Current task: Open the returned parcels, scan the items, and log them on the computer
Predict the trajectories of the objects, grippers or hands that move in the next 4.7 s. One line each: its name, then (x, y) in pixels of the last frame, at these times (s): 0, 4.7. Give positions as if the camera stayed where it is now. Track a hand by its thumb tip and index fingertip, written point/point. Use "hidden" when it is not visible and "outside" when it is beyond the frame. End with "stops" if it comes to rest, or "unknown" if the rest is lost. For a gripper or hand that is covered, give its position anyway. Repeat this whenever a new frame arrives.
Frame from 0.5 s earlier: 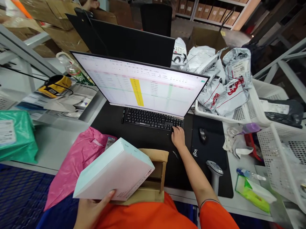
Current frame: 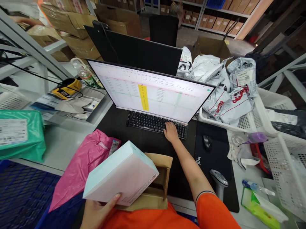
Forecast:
left hand: (118, 189)/(109, 177) outside
right hand: (165, 129)/(165, 123) outside

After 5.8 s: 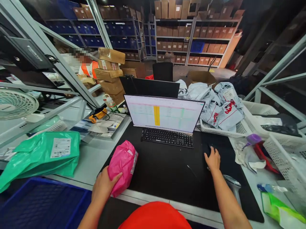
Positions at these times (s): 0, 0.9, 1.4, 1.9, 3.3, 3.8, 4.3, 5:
pink mailer bag: (123, 165) (124, 163) (127, 162) (148, 162) (149, 169) (144, 171) stops
gray barcode scanner: (233, 187) (233, 187) (233, 187) (233, 185) (235, 183) stops
left hand: (119, 171)/(108, 167) (121, 179)/(104, 173) (122, 174)/(107, 173) (136, 174)/(132, 169) (133, 185)/(139, 166) (142, 183)/(148, 169) (138, 187)/(144, 172) (140, 182)/(145, 171)
right hand: (206, 153)/(211, 147) (207, 150)/(209, 145) (206, 150)/(212, 145) (227, 185)/(228, 185) (230, 186)/(233, 188) (205, 148)/(209, 143) (208, 149)/(209, 145) (204, 159)/(206, 156)

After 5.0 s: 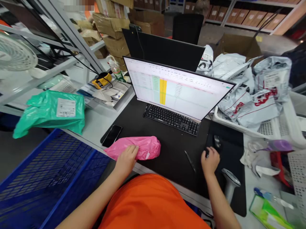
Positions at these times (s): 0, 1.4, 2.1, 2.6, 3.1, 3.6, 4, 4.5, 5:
pink mailer bag: (136, 148) (133, 152) (136, 153) (132, 159) (136, 155) (134, 153) (140, 152) (142, 153) (142, 158)
small taped cardboard box: hidden hidden (138, 155) (132, 160) (133, 154) (131, 150) (137, 150) (135, 145) (136, 148)
slim black utility knife: (190, 161) (169, 147) hidden hidden hidden hidden (176, 167) hidden hidden
left hand: (133, 157)/(140, 148) (127, 164)/(132, 161) (136, 164)/(139, 164) (130, 171)/(131, 172) (127, 174)/(127, 179) (121, 161)/(122, 163) (124, 154)/(122, 155) (124, 154)/(128, 140) (128, 157)/(132, 137)
right hand: (205, 152)/(207, 148) (171, 150)/(167, 147) (153, 151)/(150, 143) (133, 151)/(131, 143) (134, 135)/(135, 135) (138, 143)/(137, 137) (147, 154)/(154, 148) (131, 135)/(129, 132) (144, 151)/(146, 144)

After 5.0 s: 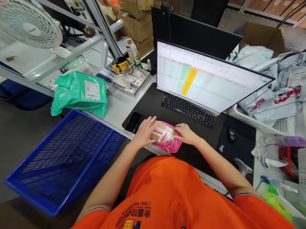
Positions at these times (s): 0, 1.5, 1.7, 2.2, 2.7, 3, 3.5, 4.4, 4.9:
pink mailer bag: (168, 141) (180, 148) (180, 150) (176, 151) (172, 150) (171, 149) (172, 149) stops
small taped cardboard box: (163, 133) (175, 135) (174, 134) (173, 134) (170, 136) (169, 135) (172, 134) (170, 136) (174, 134)
slim black utility knife: hidden (204, 146) (201, 147) (184, 130) (176, 133) (171, 135) (188, 147) (200, 153) (207, 157)
left hand: (155, 140)/(160, 123) (166, 142)/(172, 126) (171, 145)/(173, 134) (169, 141)/(170, 136) (170, 141)/(167, 138) (170, 142)/(166, 139) (169, 142)/(166, 138) (169, 138)/(163, 135) (167, 143)/(169, 134)
right hand: (171, 136)/(171, 130) (206, 152)/(207, 145) (208, 153)/(207, 147) (191, 133)/(187, 131) (169, 129)/(168, 127) (176, 138)/(173, 134) (201, 157)/(193, 149) (165, 129)/(167, 123) (176, 119)/(176, 121)

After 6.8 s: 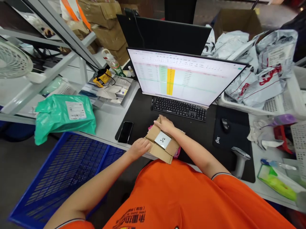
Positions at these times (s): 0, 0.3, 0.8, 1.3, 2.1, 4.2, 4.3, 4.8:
pink mailer bag: (177, 152) (174, 153) (169, 154) (164, 155) hidden (187, 143) stops
small taped cardboard box: (163, 142) (163, 140) (165, 141) (163, 141) (161, 146) (179, 130) stops
pale blue product box: (163, 140) (163, 140) (163, 140) (163, 140) (152, 151) (175, 140) (173, 141) (150, 137)
gray barcode scanner: (240, 159) (240, 159) (240, 159) (240, 159) (240, 159) hidden (228, 143) (238, 153)
left hand: (150, 145)/(149, 146) (155, 145)/(150, 138) (146, 134)/(146, 137) (140, 141)/(143, 140) (145, 162)/(139, 137) (168, 153)/(156, 137) (167, 152)/(154, 137) (144, 145)/(145, 142)
right hand: (155, 120)/(160, 115) (163, 147)/(164, 146) (184, 154)/(180, 154) (185, 148)/(180, 150) (167, 155)/(163, 141) unknown

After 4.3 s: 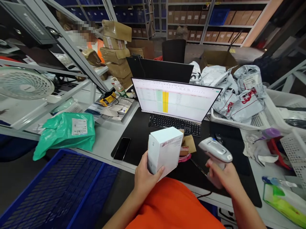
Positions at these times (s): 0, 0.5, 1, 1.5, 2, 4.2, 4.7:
pale blue product box: (165, 151) (145, 151) (140, 157) (141, 159) (134, 164) hidden hidden
gray barcode scanner: (216, 155) (236, 171) (240, 169) (240, 169) hidden hidden hidden
left hand: (161, 166)/(149, 150) (140, 158)/(140, 157) (139, 165)/(137, 161) (137, 167)/(137, 164) (129, 171)/(127, 168) unknown
right hand: (209, 161)/(208, 159) (231, 171)/(242, 174) (216, 139)/(220, 134) (216, 140)/(218, 135) (215, 140)/(217, 135) unknown

